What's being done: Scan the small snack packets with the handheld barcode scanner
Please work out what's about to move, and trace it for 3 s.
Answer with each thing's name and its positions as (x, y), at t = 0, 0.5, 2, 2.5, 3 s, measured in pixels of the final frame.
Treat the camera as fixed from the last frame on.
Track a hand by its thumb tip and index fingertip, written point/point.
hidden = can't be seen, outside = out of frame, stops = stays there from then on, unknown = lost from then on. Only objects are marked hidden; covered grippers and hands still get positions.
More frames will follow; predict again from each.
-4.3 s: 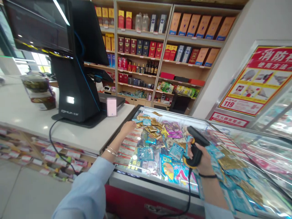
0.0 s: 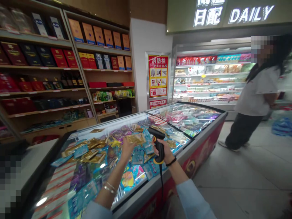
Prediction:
black handheld barcode scanner: (158, 143) (160, 148) (105, 161) stops
gold foil snack packet: (136, 139) (143, 144) stops
left hand: (135, 141)/(131, 135) (137, 143)/(133, 139) (74, 168)/(75, 161) (73, 158)/(74, 157) (69, 162)/(73, 159)
right hand: (156, 140)/(153, 141) (160, 143)/(156, 144) (100, 161)/(100, 162) stops

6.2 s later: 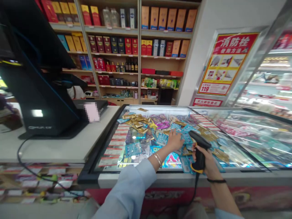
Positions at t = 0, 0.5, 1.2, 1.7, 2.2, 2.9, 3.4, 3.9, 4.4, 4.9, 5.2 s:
black handheld barcode scanner: (199, 150) (184, 132) (157, 133) (155, 133) (156, 133) (155, 134) (157, 134) (155, 137) (156, 135) (147, 134) (149, 134)
small blue snack packet: (122, 120) (122, 120) (122, 120) (123, 124) (123, 124) (123, 124) (124, 124) (125, 123) (124, 115) (120, 113) (121, 113)
left hand: (184, 140)/(181, 134) (125, 119)/(126, 116) (120, 128)/(123, 125) (118, 125)/(119, 126) (120, 128)/(119, 127) (117, 128)/(119, 127) (121, 127)/(120, 128) (127, 125)/(124, 122) (123, 120)/(122, 118) (119, 118)/(119, 116) (120, 118)/(120, 117)
right hand: (195, 146)/(194, 146) (181, 129)/(179, 130) (154, 131)/(152, 131) (153, 131)/(151, 132) (153, 132)/(151, 133) (152, 133)/(150, 135) (154, 134)/(152, 135) (152, 137)/(149, 138) (153, 135)/(151, 136) (143, 134)/(143, 136) (145, 134)/(144, 136)

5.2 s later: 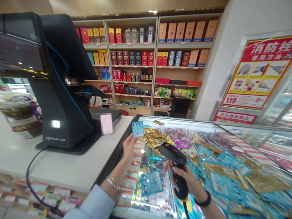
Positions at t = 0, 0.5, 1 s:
small blue snack packet: (138, 128) (137, 127) (145, 128)
left hand: (137, 135)/(136, 132) (135, 134)/(134, 131) (142, 137)/(141, 132)
right hand: (172, 167)/(169, 168) (177, 166)/(172, 164) (176, 166)/(171, 162)

